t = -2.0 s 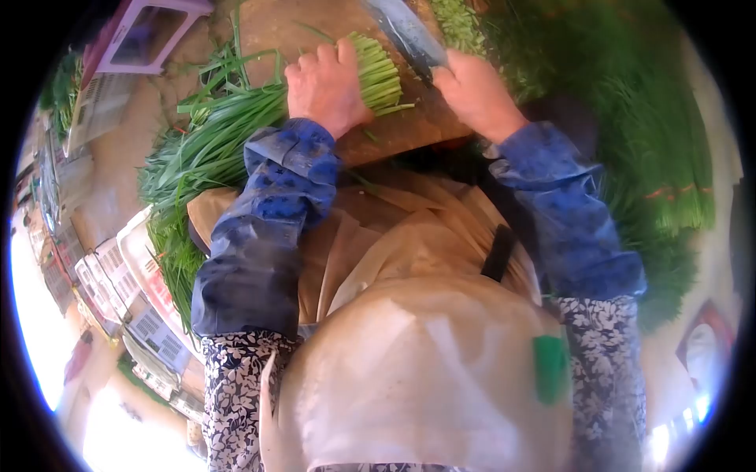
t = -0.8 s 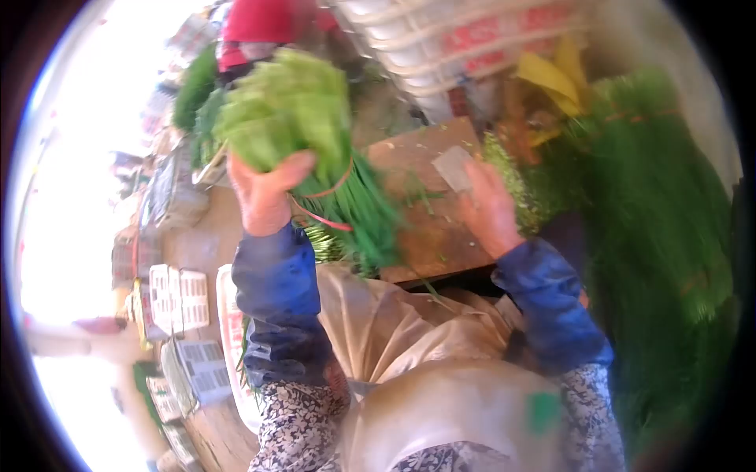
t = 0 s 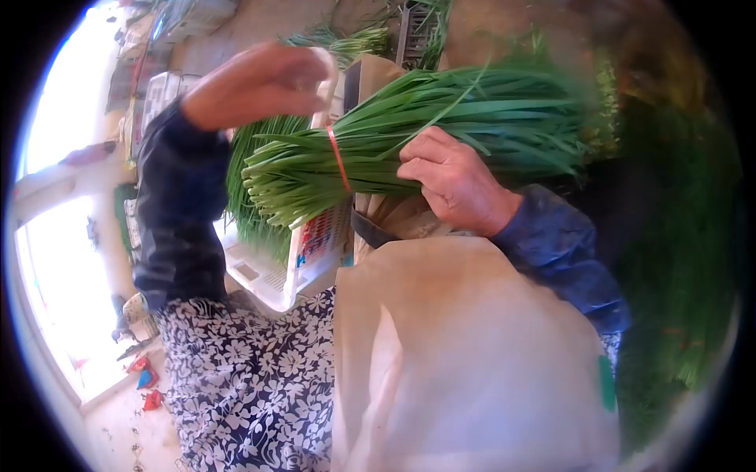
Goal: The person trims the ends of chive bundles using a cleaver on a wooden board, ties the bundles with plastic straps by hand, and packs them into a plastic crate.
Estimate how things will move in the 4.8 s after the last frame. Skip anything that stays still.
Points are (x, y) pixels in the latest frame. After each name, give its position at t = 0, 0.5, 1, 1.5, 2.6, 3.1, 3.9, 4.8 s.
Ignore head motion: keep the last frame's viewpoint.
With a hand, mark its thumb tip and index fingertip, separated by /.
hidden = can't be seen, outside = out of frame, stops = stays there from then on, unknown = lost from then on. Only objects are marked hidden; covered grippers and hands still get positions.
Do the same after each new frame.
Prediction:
chive bundle tied with a red strap: (413, 132) (419, 128) (441, 133) (430, 129) (363, 143) (348, 150) (346, 154) (443, 151)
left hand: (311, 111)/(321, 78) (303, 190)/(330, 105) (291, 195)/(305, 129) (299, 190)/(308, 135) (294, 192)/(282, 151) (292, 182)/(286, 152) (292, 180)/(290, 151) (422, 127)/(428, 59)
right hand: (424, 179)/(403, 171) (436, 164)/(419, 147) (518, 187)/(515, 176) (578, 110)/(585, 85) (355, 158)/(334, 152) (334, 171)/(325, 170) (332, 168)/(327, 166) (564, 201)/(560, 174)

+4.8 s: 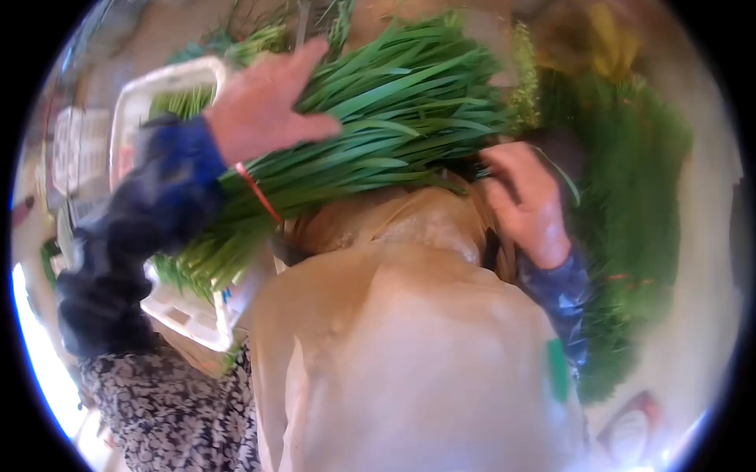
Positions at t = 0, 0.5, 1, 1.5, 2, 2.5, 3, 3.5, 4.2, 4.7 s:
chive bundle tied with a red strap: (343, 147) (282, 80) (293, 69) (325, 85) (287, 90) (275, 140) (215, 171) outside outside outside
left hand: (314, 123)/(319, 41) (230, 110)/(214, 47) (239, 114)/(208, 52) (268, 138)/(242, 56) (219, 137)/(178, 67) (207, 251)/(163, 148) (93, 239)/(129, 180) outside outside outside
right hand: (495, 183)/(489, 154) (318, 187)/(302, 128) (300, 182)/(278, 111) (300, 187)/(283, 116) (332, 207)/(315, 120) (434, 229)/(350, 164) (267, 157)/(198, 96) outside outside outside

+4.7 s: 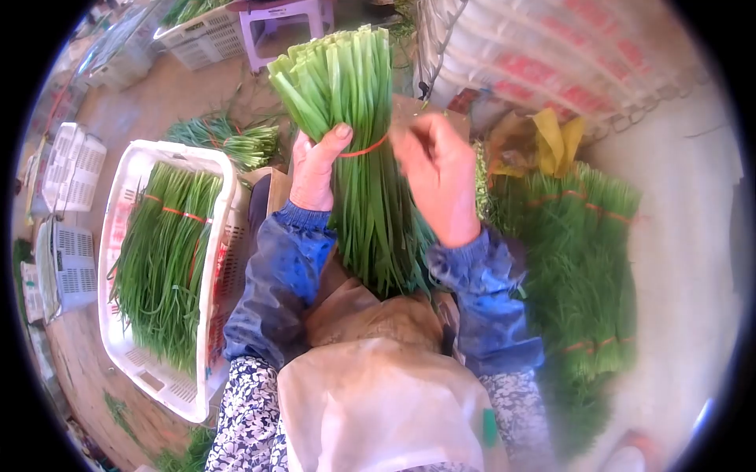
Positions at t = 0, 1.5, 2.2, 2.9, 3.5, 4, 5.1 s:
chive bundle tied with a red strap: (360, 159) (372, 169) (381, 189) (367, 176) (428, 123) (317, 309) (276, 213)
left hand: (347, 128)/(347, 105) (356, 168)/(367, 127) (338, 174)/(360, 147) (329, 149)/(350, 126) (279, 253)/(300, 77) (293, 342)/(255, 260) (289, 264)/(238, 188)
right hand: (389, 141)/(399, 147) (410, 114)/(406, 95) (494, 105)/(492, 90) (618, 106)/(625, 95) (485, 164)/(421, 23) (325, 308)/(284, 262) (351, 288)/(337, 174)

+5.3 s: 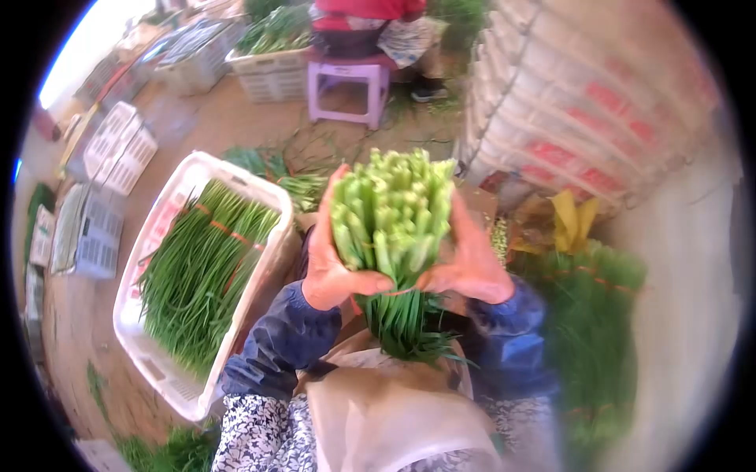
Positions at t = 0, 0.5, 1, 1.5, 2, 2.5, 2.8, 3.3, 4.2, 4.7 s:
chive bundle tied with a red strap: (396, 248) (426, 283) (439, 280) (429, 288) (418, 246) (433, 246) (437, 231) (460, 253) (487, 273) (507, 293)
left hand: (391, 285)/(353, 176) (434, 298)/(419, 209) (436, 251)/(433, 200) (423, 262)/(439, 224) (424, 235)/(424, 200) (423, 212)/(422, 170) (413, 218)/(445, 191) (474, 248)/(468, 209) (497, 272)/(505, 241) (516, 301)/(524, 273)
right hand: (403, 288)/(438, 168) (416, 300)/(448, 211) (442, 259)/(480, 216) (462, 197)/(475, 175) (412, 262)/(445, 200) (441, 262)/(454, 202) (458, 259)/(455, 214) (498, 222)/(538, 196) (534, 249)/(542, 218) (603, 242)/(604, 229)

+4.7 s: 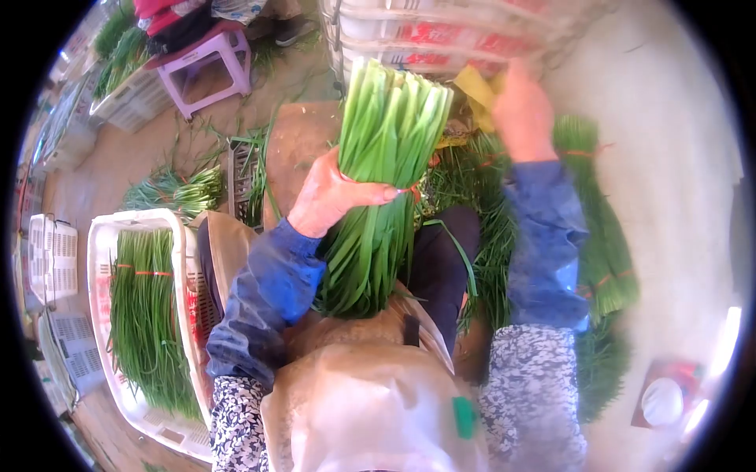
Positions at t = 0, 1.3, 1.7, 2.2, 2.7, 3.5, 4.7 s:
chive bundle tied with a red strap: (380, 189) (386, 199) (358, 186) (360, 202) (344, 189) (326, 189) (332, 184)
left hand: (391, 194)/(398, 157) (401, 198)/(402, 163) (370, 183)/(367, 144) (363, 177)/(369, 160) (339, 183)/(344, 168) (331, 165)/(328, 148) (331, 166)/(329, 140)
right hand: (499, 85)/(493, 70) (451, 96)/(444, 101) (476, 141)/(471, 118) (400, 109)/(403, 114) (395, 80)/(391, 84) (325, 145)/(335, 137) (604, 42)/(610, 45)

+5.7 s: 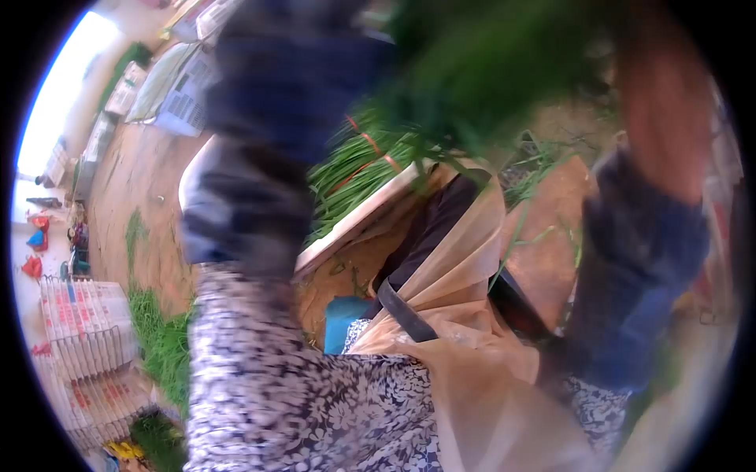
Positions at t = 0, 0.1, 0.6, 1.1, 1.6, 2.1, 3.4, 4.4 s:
chive bundle tied with a red strap: (490, 65) (292, 64) (252, 145) (259, 156) (263, 157) (264, 156) (302, 83) (310, 96)
left hand: (589, 49)/outside outside (249, 145)/(244, 114) (257, 166)/(249, 137) (258, 167)/(249, 137) (259, 164)/(253, 138) (306, 82)/(300, 51) (344, 75)/(334, 55)
right hand: (522, 62)/(520, 25) (436, 46)/(435, 26) (370, 106)/(361, 103) (336, 106)/(332, 102) (339, 104)/(334, 101) (340, 85)/(340, 86) (328, 108)/(338, 95) (328, 112)/(340, 97)

